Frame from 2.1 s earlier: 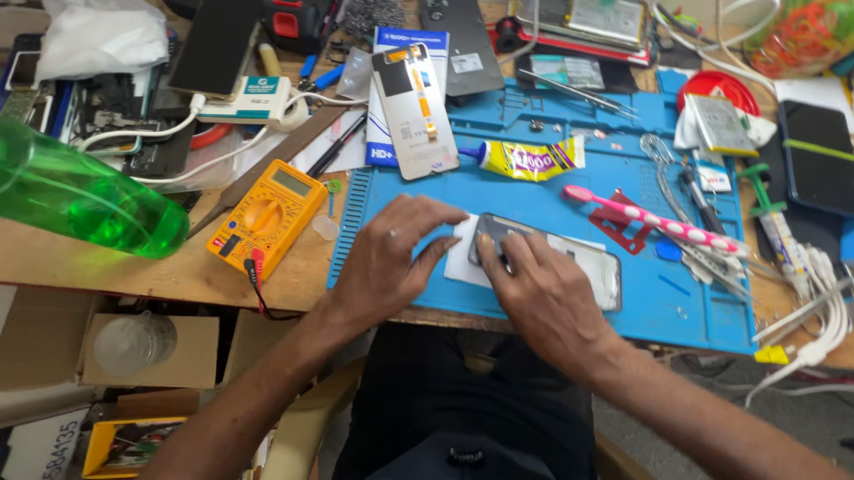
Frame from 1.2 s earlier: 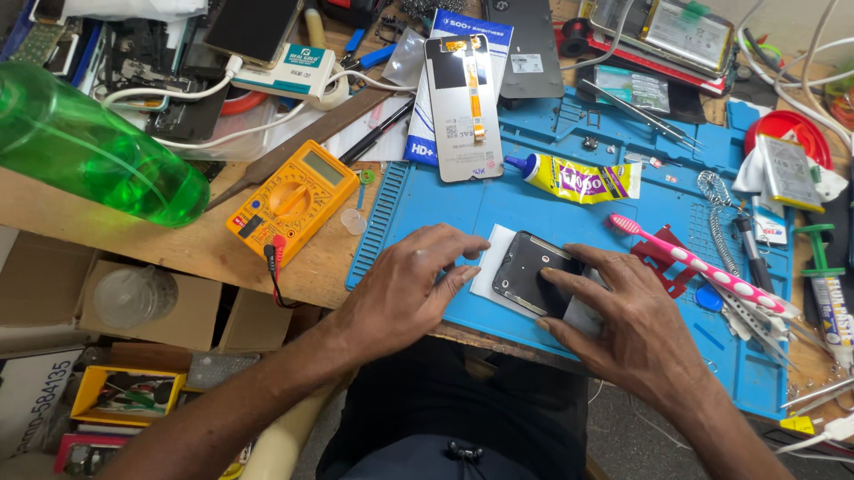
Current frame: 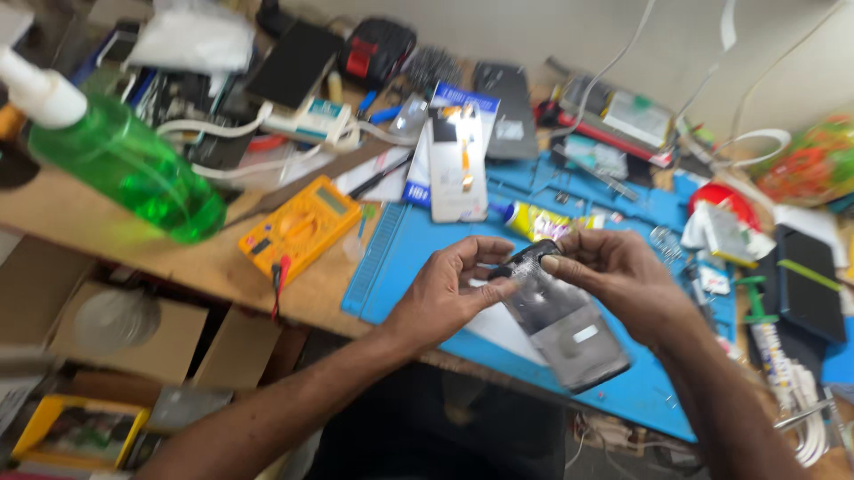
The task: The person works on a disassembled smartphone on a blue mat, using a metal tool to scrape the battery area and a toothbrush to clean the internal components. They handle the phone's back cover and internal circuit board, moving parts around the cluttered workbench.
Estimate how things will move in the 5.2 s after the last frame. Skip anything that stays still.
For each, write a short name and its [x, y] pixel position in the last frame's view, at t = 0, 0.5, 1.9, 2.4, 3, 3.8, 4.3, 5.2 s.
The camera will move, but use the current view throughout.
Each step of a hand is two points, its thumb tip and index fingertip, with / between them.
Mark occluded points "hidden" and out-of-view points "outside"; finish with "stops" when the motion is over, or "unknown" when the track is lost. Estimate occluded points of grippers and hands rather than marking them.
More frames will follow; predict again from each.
disassembled smartphone frame: [560, 317] [539, 318] [515, 278] [516, 277] [517, 281] [522, 297] [519, 302] [519, 305]
perforated metal tweezers: [706, 364] [706, 364] [706, 364] [706, 364] [689, 355] [767, 373] [676, 233] [657, 234]
phone circuit board with copper shielding: hidden hidden [538, 221] [542, 224] [533, 230] [543, 246] [542, 250] [546, 254]
left hand: [515, 285]/[514, 250] [548, 253]/[558, 248] [500, 200]/[569, 232] [509, 207]/[563, 222] [509, 203]/[538, 204] [520, 220]/[549, 226] [519, 224]/[547, 231] [523, 222]/[555, 230]
right hand: [542, 265]/[541, 269] [577, 266]/[568, 251] [576, 257]/[592, 221] [562, 257]/[583, 221] [667, 362]/[673, 341] [754, 380]/[743, 324] [637, 249]/[681, 215] [652, 243]/[677, 217]

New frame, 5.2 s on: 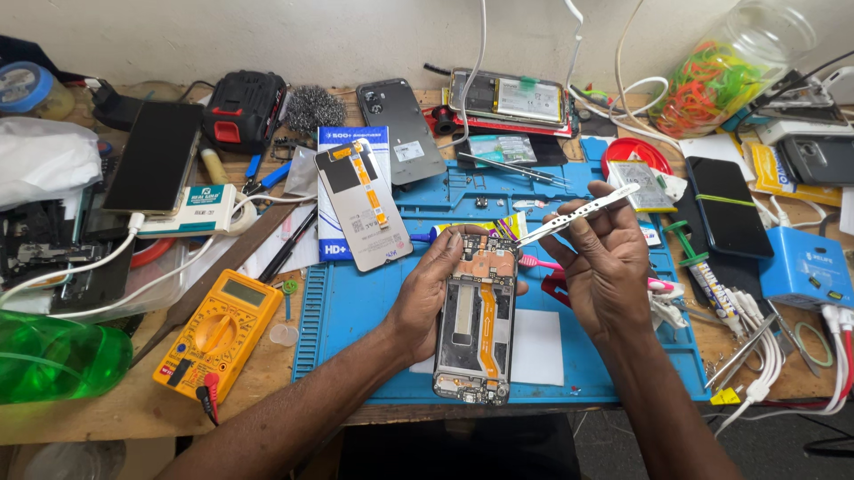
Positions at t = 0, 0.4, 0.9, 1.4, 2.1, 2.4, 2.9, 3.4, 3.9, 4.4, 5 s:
disassembled smartphone frame: [476, 320] [479, 320] [481, 320] [489, 321] [496, 332] [499, 332] [505, 327] [500, 331] [507, 331] [502, 335] [499, 335]
perforated metal tweezers: [578, 215] [632, 204] [559, 271] [559, 264] [547, 246] [550, 252] [564, 259] [556, 267] [563, 267] stops
phone circuit board with copper shielding: [486, 260] [489, 259] [491, 260] [496, 261] [510, 274] [511, 273] [508, 268] [504, 272] stops
left hand: [453, 237]/[487, 234] [458, 237]/[488, 234] [460, 238]/[487, 239] [488, 253]/[500, 245] [501, 272]/[505, 259] [503, 272]/[505, 267] [494, 270]/[502, 248] [499, 275]/[499, 250] [494, 275]/[498, 251] [500, 279]/[500, 252] [503, 286]/[501, 255]
right hand: [579, 218]/[594, 185] [622, 214]/[640, 183] [528, 264]/[521, 259] [530, 258]/[524, 256] [514, 251]/[513, 257] [519, 261]/[516, 255] [533, 258]/[527, 253] [522, 273]/[520, 259] [531, 272]/[526, 255] [526, 278]/[522, 256] [534, 269]/[527, 261]

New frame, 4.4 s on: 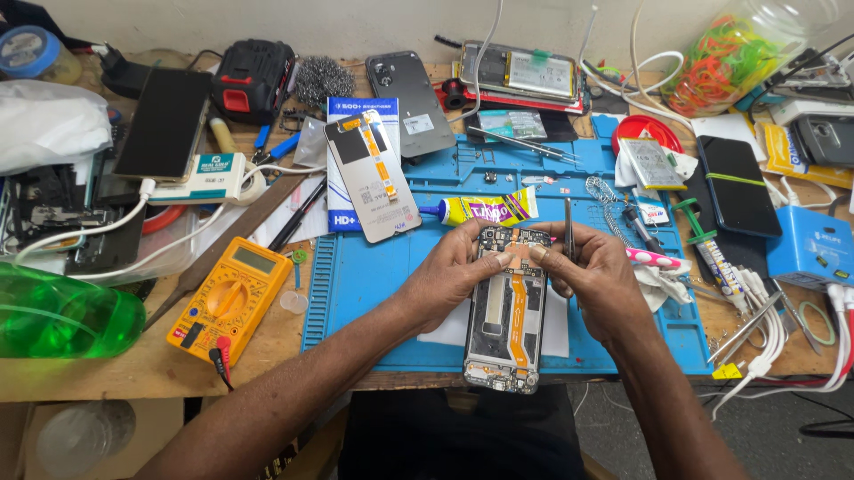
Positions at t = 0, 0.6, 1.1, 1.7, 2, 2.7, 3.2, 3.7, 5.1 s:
perforated metal tweezers: [568, 244] [572, 242] [571, 251] [561, 241] [565, 242] [573, 246] [556, 234] [566, 236] [592, 250]
left hand: [507, 255]/[507, 230] [510, 262]/[508, 232] [515, 260]/[510, 237] [500, 242]/[506, 247] [515, 256]/[509, 246] [508, 262]/[506, 240] [515, 267]/[509, 250] [504, 260]/[497, 230] [497, 251]/[505, 228]
right hand: [533, 255]/[529, 234] [540, 247]/[533, 239] [536, 257]/[531, 241] [532, 244]/[526, 245] [532, 244]/[526, 246] [540, 256]/[536, 246] [523, 251]/[520, 240] [534, 246]/[530, 239] [568, 245]/[561, 235]

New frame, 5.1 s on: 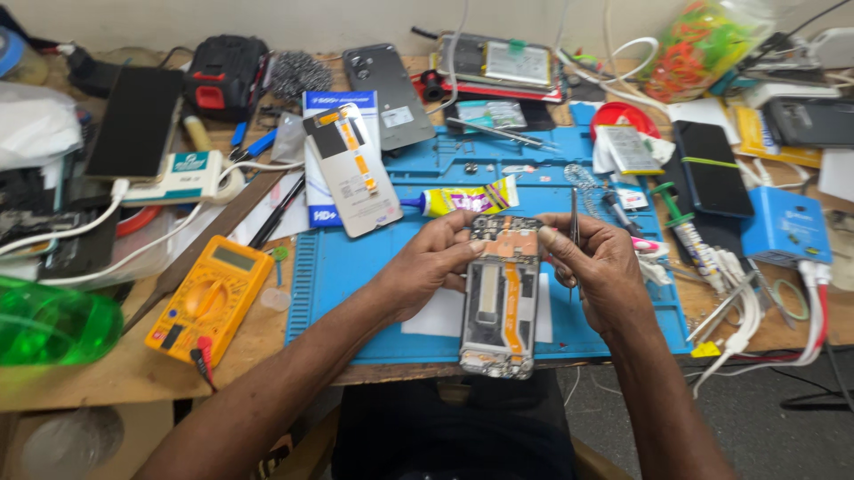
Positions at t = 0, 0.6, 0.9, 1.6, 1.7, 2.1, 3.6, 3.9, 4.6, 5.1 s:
disassembled smartphone frame: [503, 297] [485, 300] [484, 302] [502, 306] [502, 305] [512, 302] [515, 292] [514, 292] [520, 303] [528, 290]
perforated metal tweezers: [574, 237] [620, 229] [616, 230] [615, 229] [652, 235] [585, 322] [582, 347] [583, 348] [589, 394] [598, 350]
phone circuit board with copper shielding: [507, 240] [496, 241] [497, 244] [510, 250] [511, 254] [514, 289] [516, 292] [516, 291] [521, 312] [547, 449]
left hand: [481, 241]/[488, 219] [480, 244]/[470, 218] [480, 246]/[468, 219] [495, 264]/[502, 233] [496, 269]/[501, 246] [482, 299]/[510, 251] [464, 229]/[510, 212] [463, 227]/[509, 212] [499, 292]/[515, 227] [481, 258]/[522, 263]
right hand: [550, 233]/[543, 224] [599, 223]/[590, 223] [572, 231]/[576, 222] [607, 220]/[596, 218] [642, 221]/[624, 216] [538, 306]/[544, 290] [541, 313]/[545, 297] [542, 314]/[545, 299] [542, 340]/[551, 327] [597, 442]/[600, 413]

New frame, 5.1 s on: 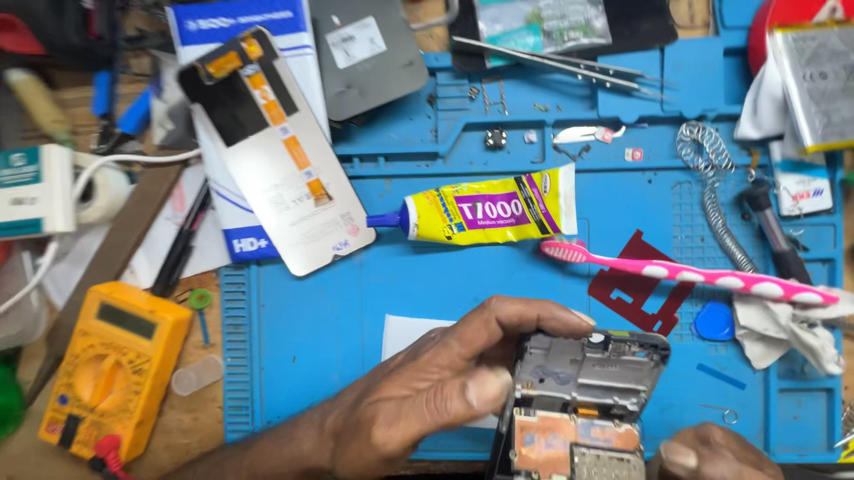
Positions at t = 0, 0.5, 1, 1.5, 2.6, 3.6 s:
disassembled smartphone frame: [578, 429] [564, 377] [566, 361] [568, 358] [572, 370] [534, 352]
perforated metal tweezers: [676, 440] [706, 384] [678, 337] [666, 311] [669, 305] [660, 261]
phone circuit board with copper shielding: [576, 447] [577, 305] [577, 288] [576, 286] [576, 289] [551, 276]
left hand: [493, 380]/[571, 328] [512, 315]/[565, 264] [540, 294]/[576, 227] [552, 308]/[578, 226] [541, 315]/[582, 232] [540, 304]/[556, 246]
right hand: [639, 447]/[648, 419] [621, 315]/[657, 281] [619, 304]/[652, 264] [597, 303]/[629, 272] [591, 296]/[635, 254] [601, 270]/[588, 250]

